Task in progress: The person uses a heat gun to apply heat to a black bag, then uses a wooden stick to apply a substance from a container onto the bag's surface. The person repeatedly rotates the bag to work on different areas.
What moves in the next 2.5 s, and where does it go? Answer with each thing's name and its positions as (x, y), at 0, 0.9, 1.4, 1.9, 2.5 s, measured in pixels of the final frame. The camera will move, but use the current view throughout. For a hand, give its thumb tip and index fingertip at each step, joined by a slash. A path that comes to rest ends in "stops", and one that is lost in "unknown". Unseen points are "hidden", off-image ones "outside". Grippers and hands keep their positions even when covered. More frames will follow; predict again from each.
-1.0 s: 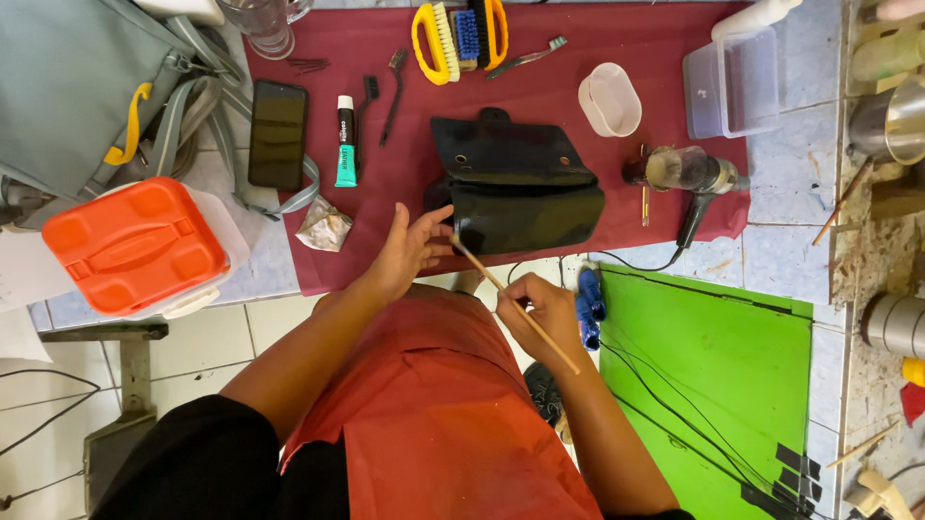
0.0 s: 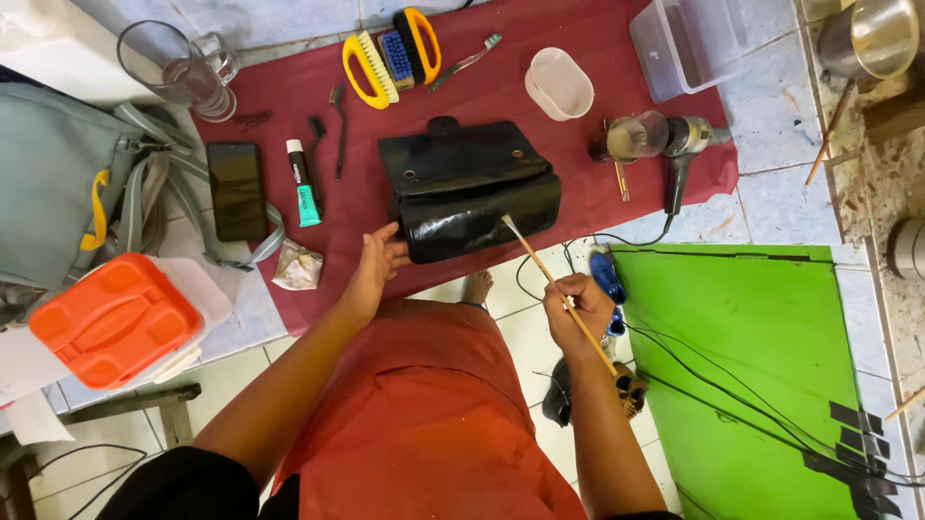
long wooden paintbrush: (559, 293) (556, 266) (567, 260) (541, 274) (499, 296)
left hand: (362, 240)/(400, 230) (368, 253)/(403, 242) (368, 262)/(405, 245) (366, 259)/(405, 245) (362, 256)/(405, 242)
right hand: (551, 292)/(556, 299) (552, 266)/(556, 268) (563, 259)/(565, 260) (533, 275)/(537, 278) (492, 295)/(496, 298)

